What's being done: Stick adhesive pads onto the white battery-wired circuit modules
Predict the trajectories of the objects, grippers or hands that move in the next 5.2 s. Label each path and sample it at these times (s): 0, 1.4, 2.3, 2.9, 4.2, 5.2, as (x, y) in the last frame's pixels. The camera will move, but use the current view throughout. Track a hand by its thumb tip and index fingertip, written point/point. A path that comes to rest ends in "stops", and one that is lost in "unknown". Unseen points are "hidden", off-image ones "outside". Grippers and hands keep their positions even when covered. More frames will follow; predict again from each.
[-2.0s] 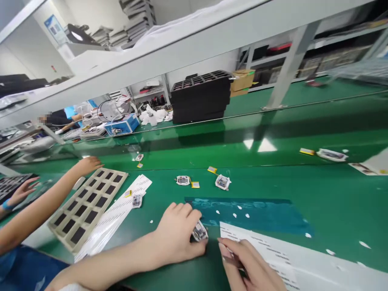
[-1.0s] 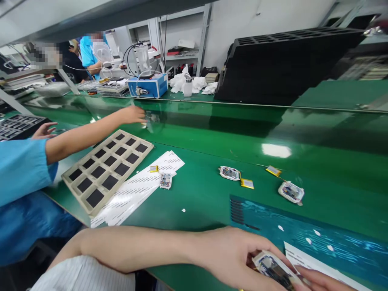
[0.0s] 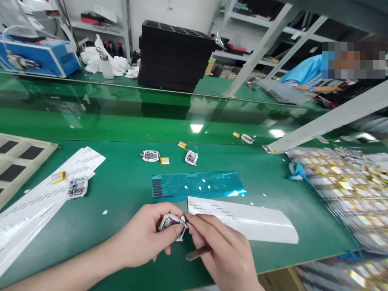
white circuit module with yellow battery: (173, 226) (174, 223) (171, 224) (173, 228) (171, 217) (194, 219)
metal tweezers: (198, 253) (205, 237) (180, 251) (202, 224) (229, 216) (242, 219)
left hand: (187, 228)/(186, 226) (184, 225)/(183, 221) (182, 223)/(185, 224) (180, 227)/(181, 215) (186, 215)/(177, 214) (176, 215)/(180, 215)
right hand: (202, 224)/(184, 217) (199, 221)/(192, 232) (196, 233)/(182, 222) (181, 222)/(176, 225) (211, 209)/(195, 212) (217, 207)/(207, 209)

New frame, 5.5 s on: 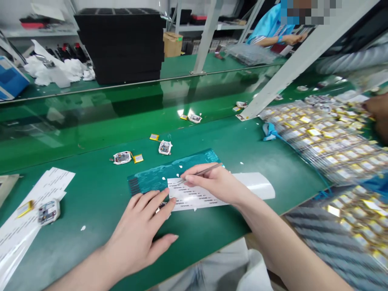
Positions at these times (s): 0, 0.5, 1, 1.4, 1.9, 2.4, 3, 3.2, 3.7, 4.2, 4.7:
white circuit module with yellow battery: (161, 208) (161, 208) (161, 208) (160, 210) (159, 213) (158, 215) (156, 214) (156, 216) (155, 214) (155, 214) (156, 220)
metal tweezers: (200, 173) (244, 163) (229, 164) (232, 162) (232, 190) (202, 210) (240, 175) (253, 181) (244, 211) (241, 203) (235, 193)
white adhesive backing sheet: (221, 191) (227, 189) (226, 192) (225, 192) (229, 189) (229, 189) (229, 189) (225, 192) (231, 194) (231, 192) (217, 190)
left hand: (170, 227)/(176, 204) (213, 221)/(207, 195) (208, 224)/(205, 197) (208, 229)/(205, 197) (143, 223)/(162, 205) (155, 220)/(161, 209) (150, 216)/(159, 208) (146, 214)/(160, 207) (142, 208)/(158, 202) (139, 214)/(162, 201) (153, 226)/(158, 205)
right hand: (182, 178)/(182, 180) (223, 170)/(220, 170) (214, 171)/(210, 173) (219, 167)/(212, 168) (205, 190)/(200, 191) (181, 206)/(177, 207) (223, 170)/(219, 171) (228, 175)/(226, 175) (226, 195)/(212, 188) (223, 190)/(212, 178) (218, 181)/(207, 180)

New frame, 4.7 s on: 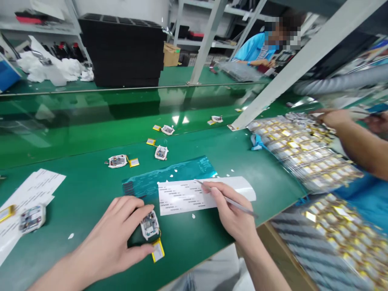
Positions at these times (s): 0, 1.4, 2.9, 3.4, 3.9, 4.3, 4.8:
metal tweezers: (227, 199) (178, 176) (174, 187) (177, 204) (176, 206) (177, 205) (178, 203)
left hand: (146, 232)/(153, 210) (120, 189)/(130, 189) (142, 212)/(149, 203) (154, 235)/(156, 225) (152, 235)/(154, 232) (151, 237)/(153, 235) (153, 235)/(151, 235)
right hand: (211, 187)/(201, 186) (163, 182)/(160, 186) (156, 197)/(165, 201) (160, 215)/(163, 221) (161, 216)/(162, 222) (161, 217)/(161, 222) (159, 216)/(164, 220)

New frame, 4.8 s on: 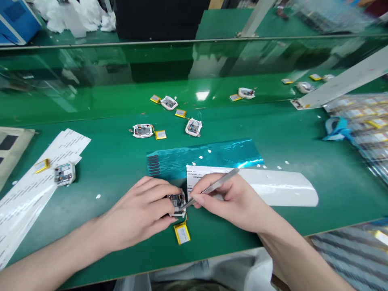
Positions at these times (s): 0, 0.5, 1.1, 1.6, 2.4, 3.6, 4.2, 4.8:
white circuit module with yellow battery: (176, 205) (176, 205) (172, 195) (87, 98) (64, 105) stops
white circuit module with yellow battery: (169, 103) (169, 103) (169, 103) (169, 103) (131, 154) (167, 195) stops
metal tweezers: (212, 188) (209, 191) (252, 165) (222, 163) (224, 161) (181, 220) (195, 202) (181, 221)
left hand: (177, 213)/(174, 213) (175, 213)/(177, 213) (166, 196)/(177, 186) (111, 98)/(107, 89) (129, 155)/(134, 149) (169, 192)/(175, 195) stops
right hand: (188, 198)/(191, 201) (188, 200)/(187, 204) (225, 159)/(211, 165) (208, 160)/(197, 163) (209, 156)/(199, 161) (191, 199)/(177, 188) (198, 183)/(185, 183) (189, 193)/(177, 188)

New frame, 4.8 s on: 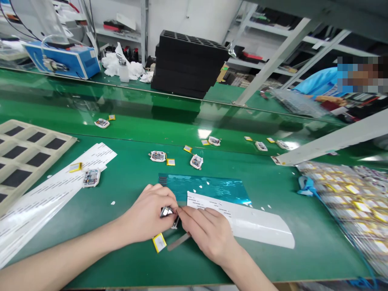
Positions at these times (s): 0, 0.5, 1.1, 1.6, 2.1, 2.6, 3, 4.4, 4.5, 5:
metal tweezers: (179, 241) (203, 222) (189, 210) (188, 208) (189, 212) (191, 206) (190, 202) (183, 224) (181, 227) (178, 226)
left hand: (170, 213)/(175, 218) (171, 212)/(175, 216) (170, 225)/(175, 209) (171, 226)/(175, 208) (172, 227)/(174, 210) (173, 229)/(173, 211) (173, 228)/(173, 211) (176, 228)/(174, 213) (178, 227)/(175, 214) (182, 227)/(175, 213)
right hand: (189, 216)/(178, 210) (193, 207)/(191, 214) (181, 207)/(187, 222) (180, 205)/(194, 225) (185, 210)/(190, 225) (186, 206)/(187, 217) (182, 201)/(197, 217) (185, 210)/(179, 216) (185, 212)/(180, 217) (185, 212)/(180, 213)

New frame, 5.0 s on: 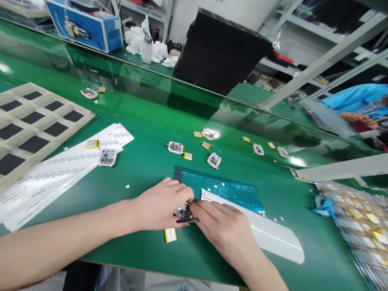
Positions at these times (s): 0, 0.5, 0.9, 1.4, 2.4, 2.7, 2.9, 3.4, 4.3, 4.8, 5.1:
white circuit module with yellow battery: (184, 212) (185, 212) (188, 212) (189, 208) (194, 215) (194, 217) (194, 218) (193, 214) (193, 217) (197, 222) (198, 223)
metal tweezers: (189, 220) (200, 212) (213, 215) (216, 223) (225, 204) (228, 206) (228, 208) (206, 233) (201, 240) (237, 242) hidden
left hand: (190, 222)/(186, 207) (186, 221)/(186, 207) (192, 220)/(192, 206) (192, 208)/(201, 211) (196, 228)/(207, 214) (202, 241)/(203, 214) (202, 241)/(204, 213) (192, 223)/(205, 211) (195, 229)/(204, 213) (201, 241)/(207, 219) (204, 247)/(207, 220)
right hand: (199, 208)/(191, 208) (199, 206)/(191, 212) (197, 207)/(189, 210) (201, 211)/(190, 203) (204, 205)/(202, 222) (214, 203)/(199, 222) (211, 204)/(200, 221) (213, 212)/(196, 207) (214, 220)/(197, 207) (213, 217)/(206, 215) (213, 213)/(205, 218)

